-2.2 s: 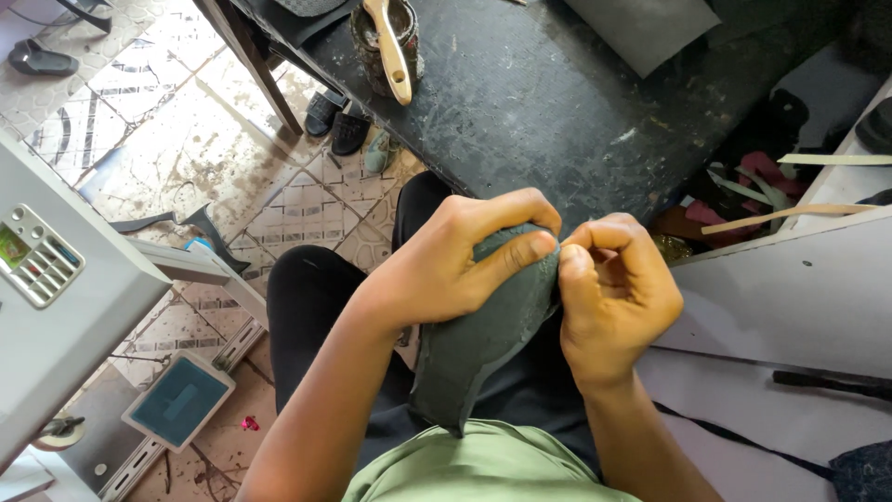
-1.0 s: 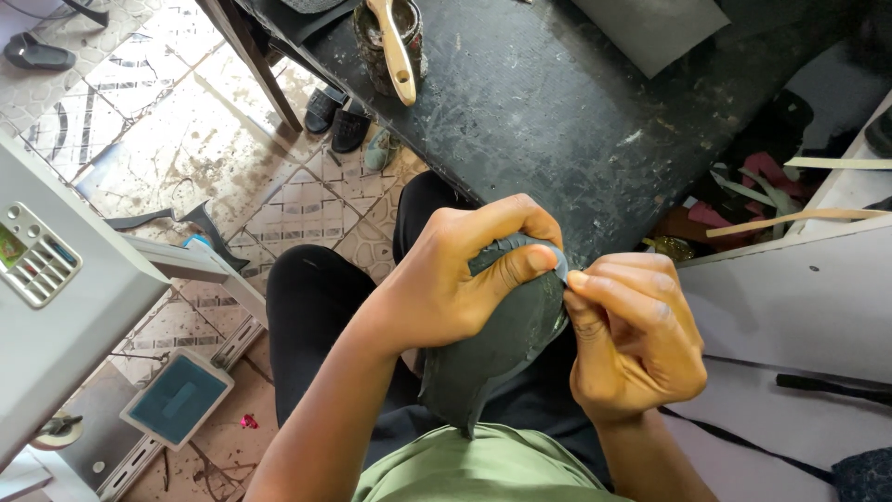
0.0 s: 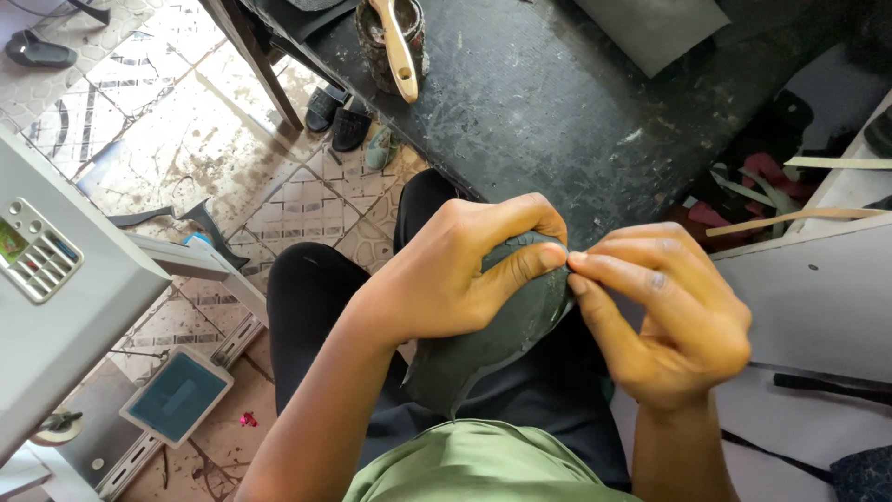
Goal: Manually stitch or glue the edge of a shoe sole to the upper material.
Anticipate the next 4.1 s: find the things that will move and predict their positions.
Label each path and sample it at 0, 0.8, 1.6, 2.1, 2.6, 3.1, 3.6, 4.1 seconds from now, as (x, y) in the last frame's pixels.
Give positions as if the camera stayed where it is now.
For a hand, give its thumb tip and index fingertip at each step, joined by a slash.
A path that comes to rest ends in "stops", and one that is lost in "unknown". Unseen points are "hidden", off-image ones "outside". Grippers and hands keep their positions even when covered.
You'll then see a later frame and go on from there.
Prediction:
dark grey leather-wrapped shoe sole: (489, 330) (484, 335) (495, 342) (494, 334) (492, 309) (494, 302) (508, 310) (515, 308)
left hand: (565, 260)/(557, 233) (559, 259)/(553, 236) (566, 274)/(559, 250) (567, 261)/(558, 244) (557, 224)/(546, 218) (543, 205)/(529, 200) (543, 219)/(539, 217) (535, 220)/(529, 216)
right hand: (568, 268)/(588, 249) (571, 288)/(583, 253) (575, 283)/(594, 281) (579, 276)/(591, 279) (576, 270)/(565, 238) (577, 312)/(609, 273) (585, 263)/(583, 238) (597, 262)/(586, 235)

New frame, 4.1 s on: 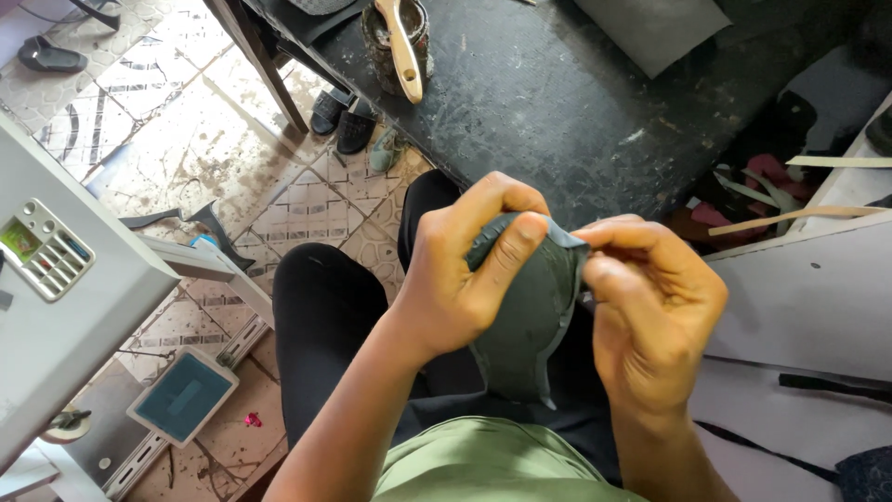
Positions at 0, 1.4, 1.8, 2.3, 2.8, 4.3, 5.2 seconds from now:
dark grey leather-wrapped shoe sole: (521, 307) (531, 315) (523, 310) (522, 314) (526, 315) (538, 325) (539, 325)
left hand: (542, 220)/(535, 216) (558, 233)/(543, 222) (532, 217)/(524, 212) (551, 235)/(535, 221) (557, 240)/(545, 224) (563, 238)/(564, 236) (578, 236)/(572, 233)
right hand: (602, 262)/(591, 235) (602, 256)/(598, 269) (678, 256)/(624, 251) (586, 259)/(601, 247) (596, 249)/(603, 257) (607, 273)/(602, 235) (602, 255)/(616, 247)

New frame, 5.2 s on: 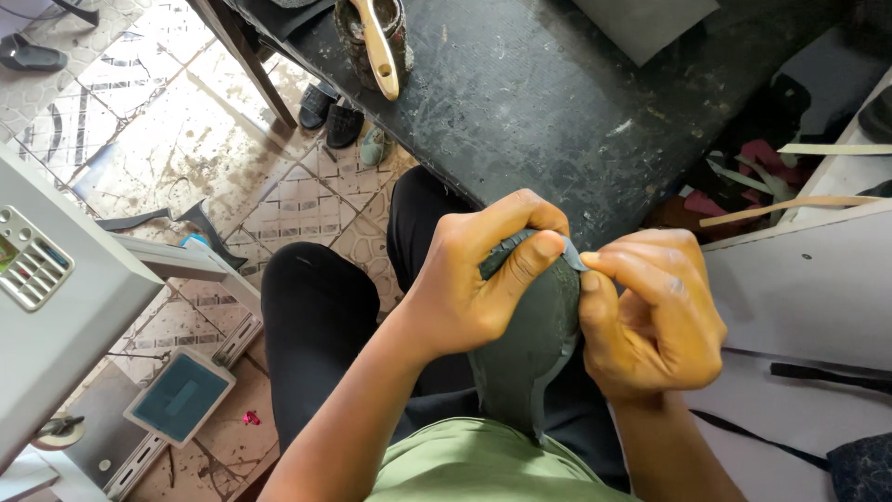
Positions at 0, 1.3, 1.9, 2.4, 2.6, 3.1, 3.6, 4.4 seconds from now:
left hand: (561, 240)/(556, 236) (563, 258)/(554, 247) (563, 251)/(555, 244) (569, 263)/(561, 254) (575, 266)/(564, 255) (573, 271)/(559, 262) (571, 257)/(560, 251) (555, 225)/(551, 223)
right hand: (588, 257)/(602, 250) (580, 266)/(594, 250) (597, 285)/(597, 247) (598, 290)/(594, 275) (599, 293)/(606, 274) (581, 298)/(604, 291) (588, 286)/(585, 276) (666, 252)/(622, 249)

